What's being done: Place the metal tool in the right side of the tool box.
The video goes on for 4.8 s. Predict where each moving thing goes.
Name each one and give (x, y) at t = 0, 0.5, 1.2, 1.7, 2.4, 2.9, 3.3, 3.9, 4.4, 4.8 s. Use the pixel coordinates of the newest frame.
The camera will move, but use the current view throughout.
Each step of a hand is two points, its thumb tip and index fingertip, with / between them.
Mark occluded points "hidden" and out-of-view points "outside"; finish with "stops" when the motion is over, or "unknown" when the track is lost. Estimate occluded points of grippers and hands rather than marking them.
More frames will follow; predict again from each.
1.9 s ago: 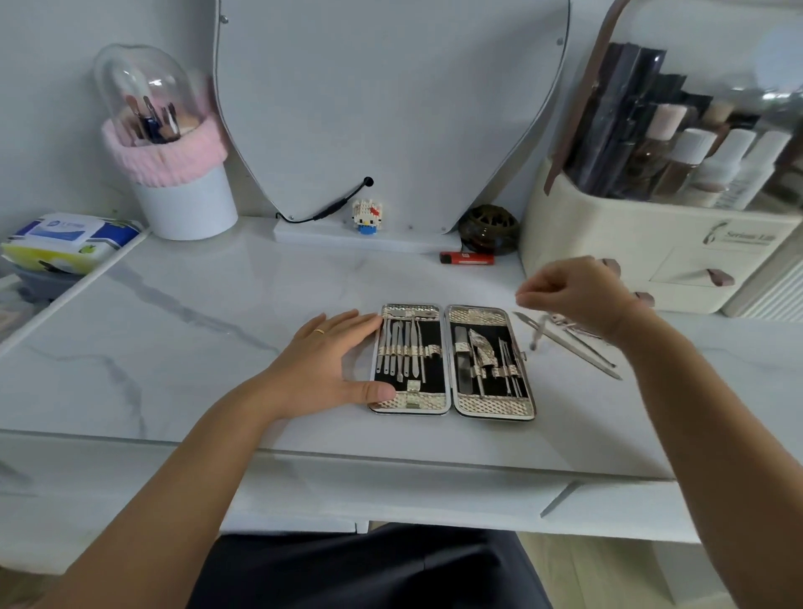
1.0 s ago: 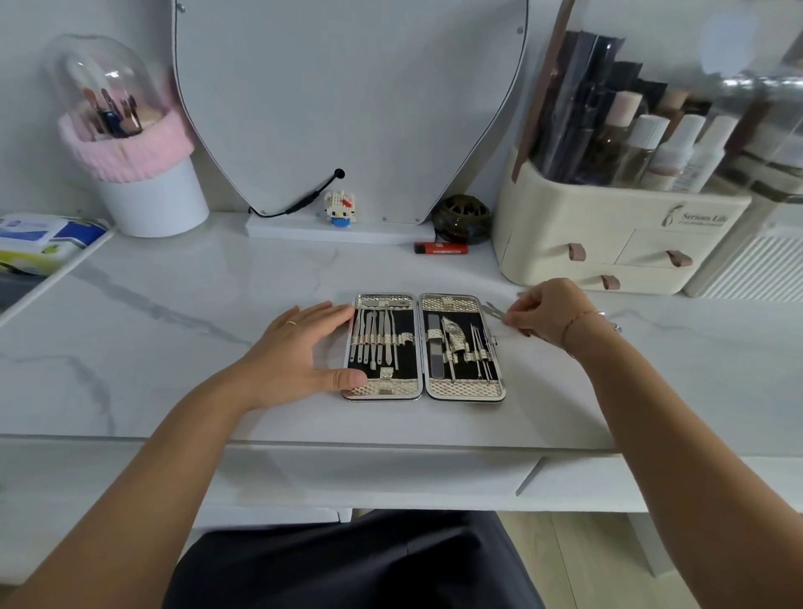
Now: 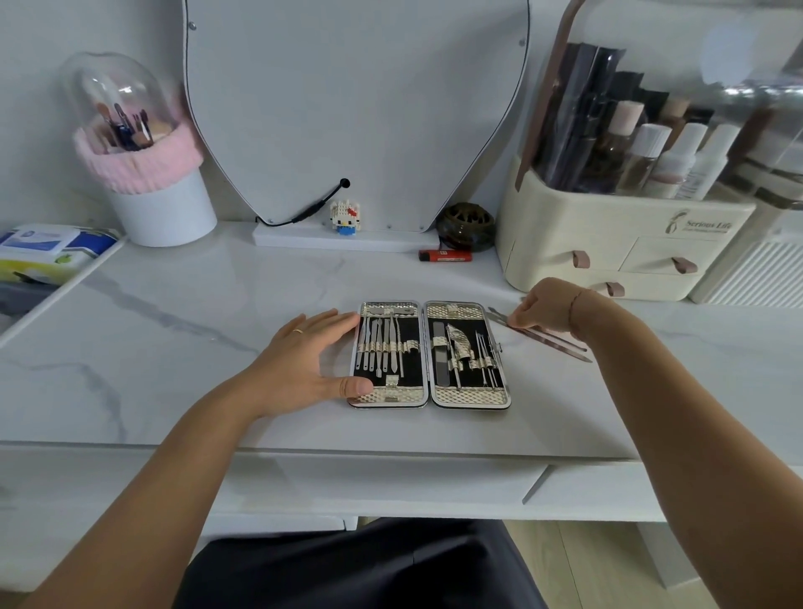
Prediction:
small metal cuticle pusher: hidden (415, 301) (407, 325) (407, 344) stops
long flat metal nail file: (540, 337) (540, 337) (540, 337) (540, 337) (540, 337) (541, 341) (530, 347) (421, 303) (417, 304) (412, 321)
right hand: (510, 320)/(528, 328) (413, 301)/(407, 278) (400, 312)/(402, 296) (411, 303)/(418, 317) (516, 331)/(522, 324) (514, 331)/(524, 333) (509, 332)/(512, 325) (417, 287)/(415, 262) (416, 285)/(413, 257) (410, 289)/(408, 282)

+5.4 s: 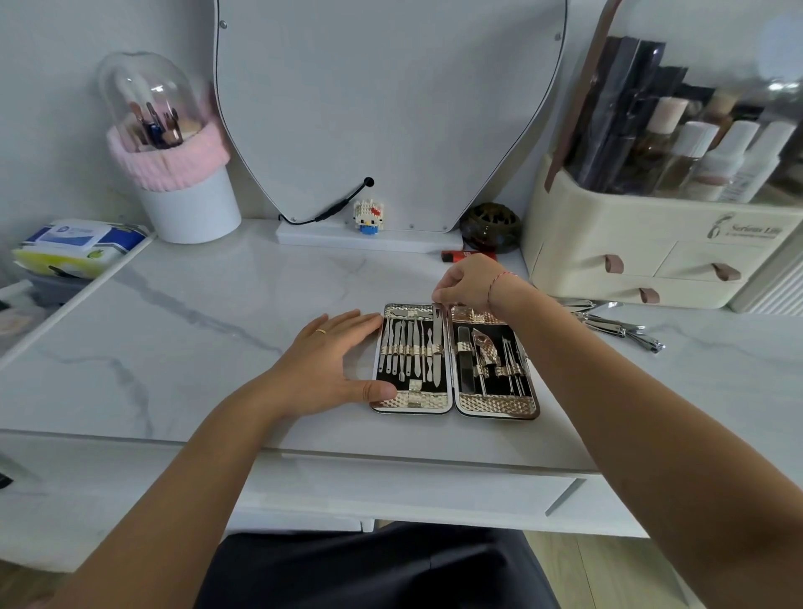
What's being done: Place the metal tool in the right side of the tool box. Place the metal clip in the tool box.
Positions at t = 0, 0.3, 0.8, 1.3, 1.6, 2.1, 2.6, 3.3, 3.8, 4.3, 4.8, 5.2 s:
long flat metal nail file: (437, 348) (438, 360) (440, 368) stops
thin metal pick: (580, 356) (580, 356) (580, 356) (583, 364) (572, 357) (548, 343) (516, 324) (531, 340) (522, 349) (522, 365) stops
small silver nail clipper: (607, 326) (607, 326) (607, 326) (607, 326) (607, 326) (607, 326) (607, 326) (607, 326) (607, 326) (607, 326) (623, 344) (633, 356)
left hand: (397, 389)/(384, 309) (396, 389)/(385, 309) (396, 389)/(384, 309) (395, 389)/(386, 309) (395, 389)/(385, 309) (498, 315)/(487, 333) (480, 320)/(483, 328) (445, 419)/(401, 302) (446, 421)/(400, 303) (446, 422)/(400, 305) (446, 424)/(402, 305) (441, 407)/(401, 304)
right hand: (431, 295)/(433, 301) (430, 299)/(431, 302) (481, 290)/(484, 288) (550, 347)/(558, 349) (553, 343)/(576, 360) (485, 331)/(488, 329) (498, 308)/(500, 308) (524, 316)/(524, 314) (510, 315)/(511, 316) (500, 338)/(503, 333) (606, 336)/(604, 335) (615, 352)/(623, 343)

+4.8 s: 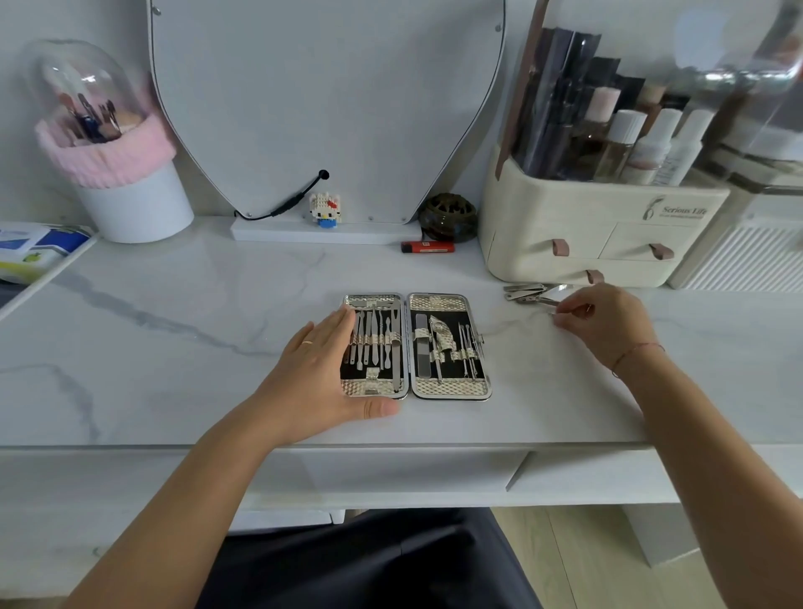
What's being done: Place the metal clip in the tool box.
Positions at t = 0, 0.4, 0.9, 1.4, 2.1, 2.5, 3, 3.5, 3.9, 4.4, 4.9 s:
small silver nail clipper: (571, 322) (574, 332) (454, 347) (387, 345) (366, 342) (392, 370) (376, 378) (368, 377) (365, 376) (355, 369) (350, 372)
left hand: (400, 408)/(357, 295) (393, 391)/(355, 294) (410, 337)/(413, 322) (382, 336)/(401, 347) (355, 332)/(367, 347) (367, 393)/(355, 336) (369, 395)/(356, 333) (368, 390)/(358, 336) (356, 369)/(355, 337) (356, 367)/(359, 334) (347, 367)/(356, 355)
right hand: (556, 317)/(555, 316) (564, 331)/(572, 323) (457, 348)/(460, 346) (402, 341)/(405, 338) (401, 333)/(393, 324) (428, 361)/(422, 360) (407, 371)/(403, 371) (409, 363)/(404, 355) (385, 355)/(383, 357) (369, 361)/(362, 352) (366, 368)/(357, 363)

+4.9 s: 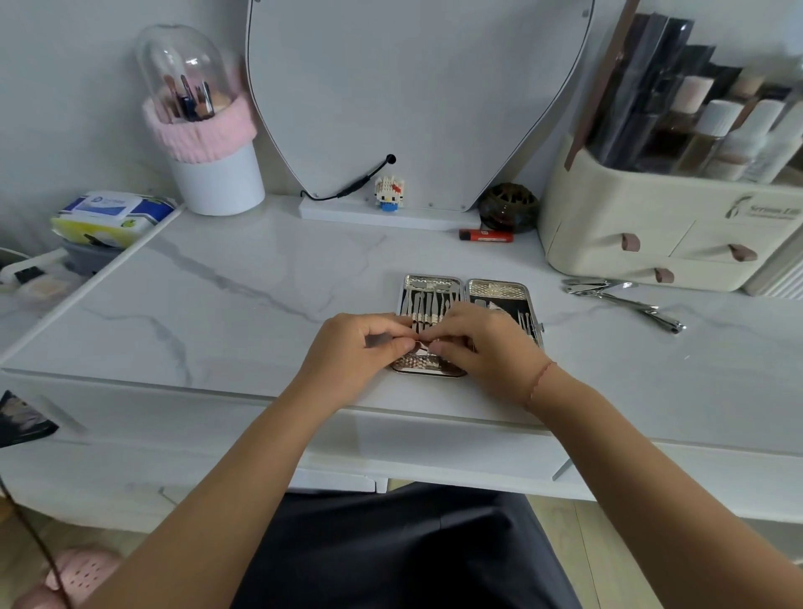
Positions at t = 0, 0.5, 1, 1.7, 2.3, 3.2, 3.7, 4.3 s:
large silver nail clipper: (665, 321) (665, 321) (665, 321) (662, 321) (476, 335) (446, 314) (442, 304) (419, 306)
left hand: (411, 342)/(420, 331) (412, 349)/(419, 342) (417, 348)/(421, 343) (437, 372)/(430, 337) (459, 339)/(465, 316) (433, 308)/(439, 317) (415, 306)/(417, 331) (417, 283)/(415, 297)
right hand: (429, 343)/(420, 339) (437, 349)/(430, 342) (442, 351)/(440, 344) (668, 326)/(673, 323) (483, 345)/(486, 334) (439, 308)/(444, 316) (448, 310)/(454, 332) (442, 313)/(433, 335)

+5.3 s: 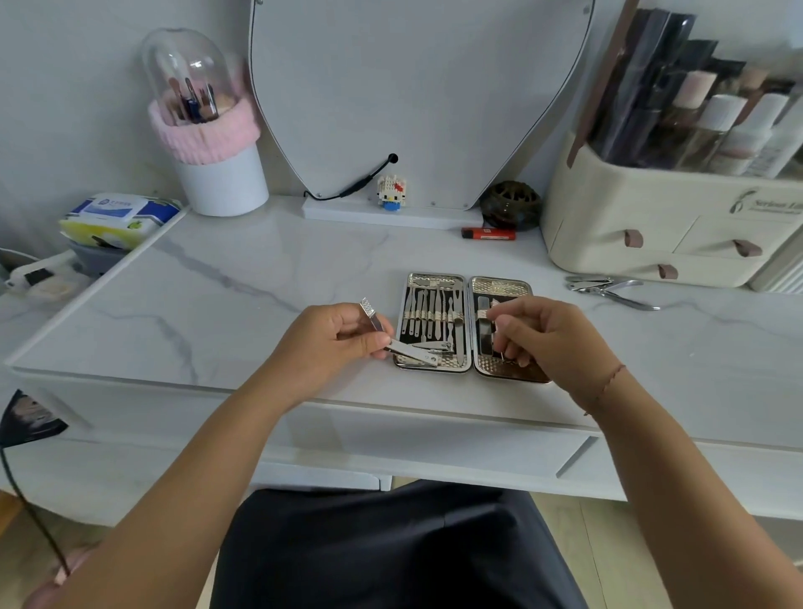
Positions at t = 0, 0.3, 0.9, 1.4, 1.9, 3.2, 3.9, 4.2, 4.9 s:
large silver nail clipper: (397, 344) (392, 342) (394, 345) (423, 352) (430, 354) (444, 350) (458, 345) stops
metal cuticle nipper: (610, 294) (610, 294) (610, 294) (610, 294) (610, 294) (610, 294) (617, 292) (601, 306) (596, 312)
left hand: (387, 339)/(392, 333) (380, 337)/(381, 333) (384, 341)/(384, 336) (411, 354)/(406, 344) (412, 337)/(416, 323) (425, 353)/(430, 334) (463, 367)/(452, 316) stops
right hand: (501, 317)/(486, 319) (494, 322)/(481, 321) (489, 324)/(478, 322) (487, 326)/(476, 324) (487, 328)/(475, 327) (455, 351)/(458, 350) (609, 303)/(618, 295) (606, 313)/(604, 313) (588, 288)/(592, 279)

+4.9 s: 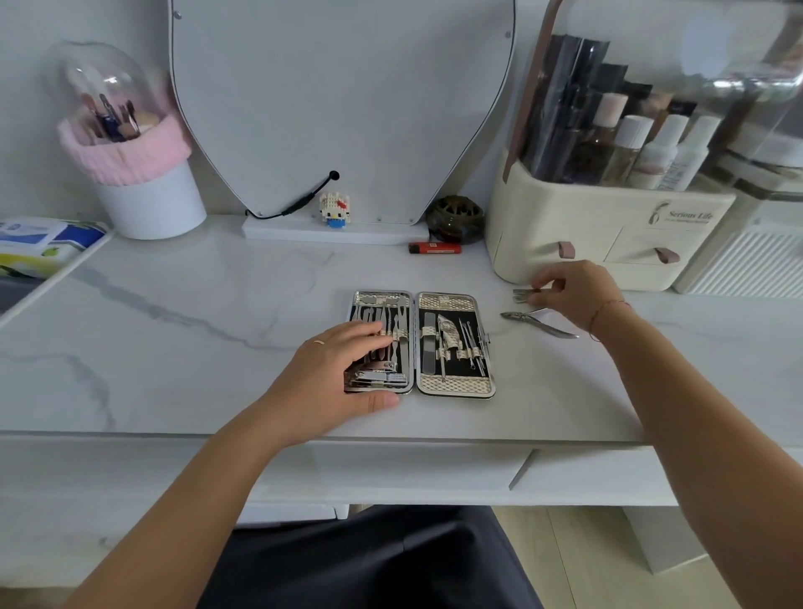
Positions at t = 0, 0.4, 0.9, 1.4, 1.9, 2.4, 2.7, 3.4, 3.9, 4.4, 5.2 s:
slim silver nail clipper: (528, 295) (525, 299) (482, 272) (450, 293) (476, 275) (480, 291) (481, 294) (463, 297) (450, 301) stops
metal cuticle nipper: (537, 323) (537, 323) (537, 323) hidden hidden hidden hidden hidden hidden hidden (534, 301)
left hand: (401, 395)/(395, 331) (402, 395)/(395, 331) (432, 280)/(431, 268) (433, 281)/(432, 286) (436, 281)/(440, 287) (438, 321)/(426, 287) (437, 321)/(427, 287) (436, 319)/(426, 287) (435, 317)/(420, 285) (433, 312)/(420, 285) (434, 302)/(438, 288)
right hand: (529, 298)/(532, 289) (527, 305)/(533, 303) (483, 272)/(493, 280) (458, 294)/(463, 291) (487, 263)/(467, 271) (509, 284)/(490, 287) (513, 285)/(492, 287) (476, 275)/(480, 284) (466, 295)/(460, 291) (472, 293)/(472, 281) (554, 296)/(551, 298)

